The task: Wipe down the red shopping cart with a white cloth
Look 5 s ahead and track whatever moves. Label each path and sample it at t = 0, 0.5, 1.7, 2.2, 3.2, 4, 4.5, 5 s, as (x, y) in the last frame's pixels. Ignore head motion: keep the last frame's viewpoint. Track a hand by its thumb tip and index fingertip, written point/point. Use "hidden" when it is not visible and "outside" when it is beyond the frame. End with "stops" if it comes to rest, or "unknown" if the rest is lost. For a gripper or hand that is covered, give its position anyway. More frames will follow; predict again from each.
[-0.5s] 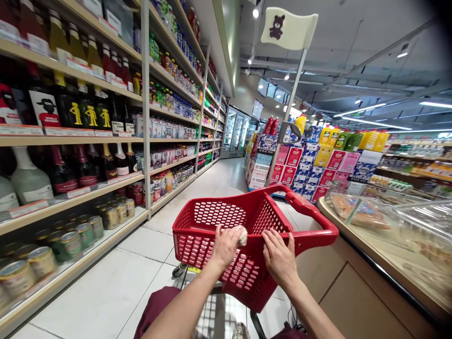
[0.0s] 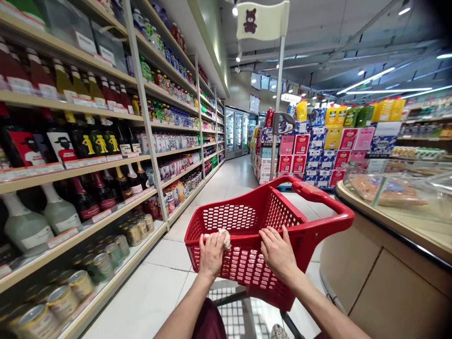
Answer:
white cloth: (224, 239) (212, 241) (240, 238) (265, 236) (274, 233) (266, 234) (254, 235) (246, 238)
left hand: (222, 244)/(229, 234) (208, 248)/(213, 237) (241, 244)/(246, 233) (260, 242)/(264, 232) (267, 238)/(272, 228) (257, 239)/(263, 229) (246, 240)/(252, 230) (241, 241)/(246, 232)
right hand: (263, 241)/(258, 233) (261, 245)/(256, 235) (279, 240)/(272, 230) (288, 237)/(280, 228) (301, 235)/(292, 224) (299, 235)/(288, 225) (299, 236)/(286, 225) (300, 236)/(290, 225)

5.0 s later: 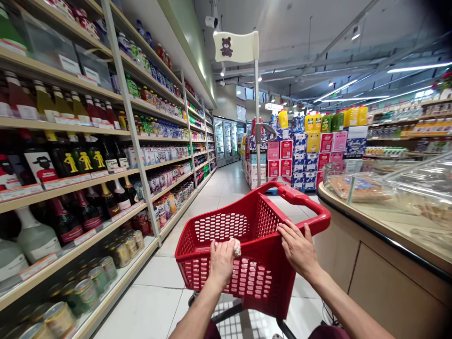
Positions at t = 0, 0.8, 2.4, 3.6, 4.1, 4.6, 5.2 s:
red shopping cart: (244, 245) (242, 244) (262, 259) hidden (261, 271) (259, 259) (258, 270)
white cloth: (235, 247) (212, 255) (230, 293) hidden (262, 279) stops
left hand: (231, 250)/(235, 241) (205, 258)/(212, 250) (219, 288)/(227, 286) unknown
right hand: (284, 239)/(275, 229) (276, 237)/(270, 228) (290, 258)/(290, 240) unknown

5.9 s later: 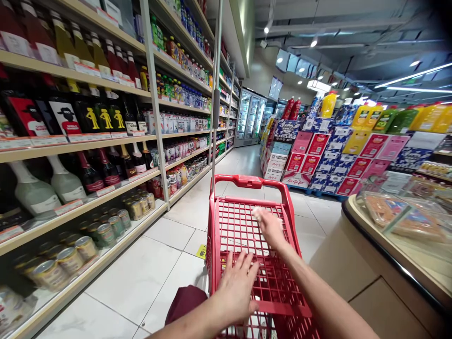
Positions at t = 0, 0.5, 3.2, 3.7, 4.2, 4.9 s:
red shopping cart: (254, 268) (246, 260) (265, 259) (247, 263) (249, 263) (248, 270)
white cloth: (257, 215) (254, 261) hidden (253, 236) (255, 222) (305, 270)
left hand: (260, 311)/(259, 264) (246, 277)/(249, 254) (269, 229)/(261, 233) (248, 248)/(243, 245) (253, 259)/(245, 243) (240, 237)/(240, 232)
right hand: (264, 223)/(257, 214) (250, 245)/(248, 232) unknown

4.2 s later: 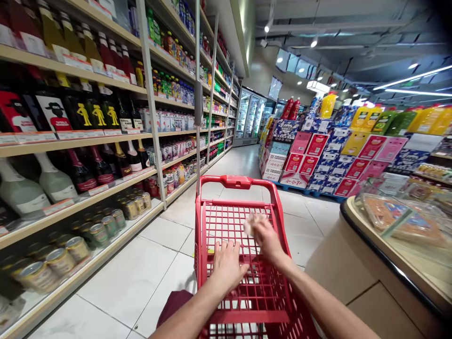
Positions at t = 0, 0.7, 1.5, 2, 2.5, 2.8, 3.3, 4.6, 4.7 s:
red shopping cart: (244, 268) (243, 276) (259, 286) (254, 282) (250, 270) (246, 270) (247, 267) (249, 266) (252, 264)
white cloth: (251, 225) (302, 276) (330, 292) (317, 294) (254, 236) (246, 240) (241, 224) (280, 245) (284, 249)
left hand: (248, 264)/(240, 247) (235, 241)/(235, 236) (252, 248)/(253, 242) (216, 270)/(211, 240) (214, 271)/(219, 236) (213, 273)/(218, 238) (215, 272)/(218, 238) (219, 256)/(224, 228) (222, 251)/(227, 225)
right hand: (253, 236)/(246, 234) (300, 289)/(300, 285) (321, 312)/(307, 286) (329, 302)/(315, 285) (251, 244)/(244, 237) (249, 244)/(240, 240) (245, 230)/(240, 232) (290, 251)/(285, 247) (294, 260)/(290, 255)

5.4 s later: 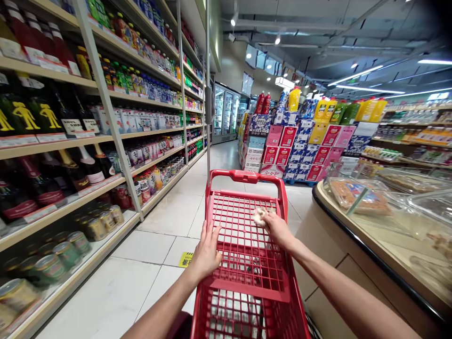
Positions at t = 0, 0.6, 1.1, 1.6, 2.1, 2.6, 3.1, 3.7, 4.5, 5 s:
red shopping cart: (247, 263) (241, 255) (243, 260) (244, 265) (242, 269) stops
white cloth: (260, 217) (258, 197) (250, 202) (248, 211) (257, 229) (253, 220) (242, 229) (241, 253) (262, 222) (252, 229)
left hand: (215, 256)/(220, 228) (211, 260)/(216, 230) (212, 260)/(217, 229) (211, 259)/(218, 227) (215, 257)/(222, 249) (227, 261)/(225, 236) (224, 258)/(223, 241) (221, 258)/(222, 250) stops
right hand: (266, 222)/(261, 221) (256, 199)/(250, 197) (249, 213)/(247, 208) (252, 222)/(249, 218) (263, 236)/(258, 224) (256, 233)/(251, 225) (249, 241)/(240, 234) (250, 250)/(241, 244) (264, 230)/(261, 233) (258, 235)/(252, 235)

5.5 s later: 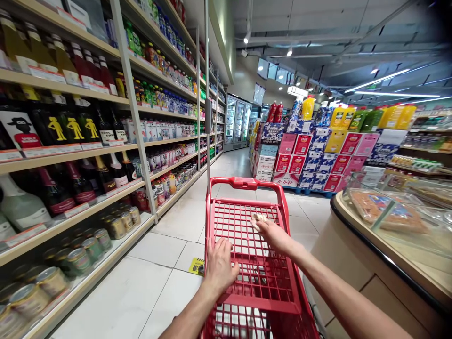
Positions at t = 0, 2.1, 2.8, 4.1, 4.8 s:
red shopping cart: (252, 267) (250, 262) (249, 268) (251, 274) (250, 277)
white cloth: hidden (227, 202) hidden (249, 235) (256, 234)

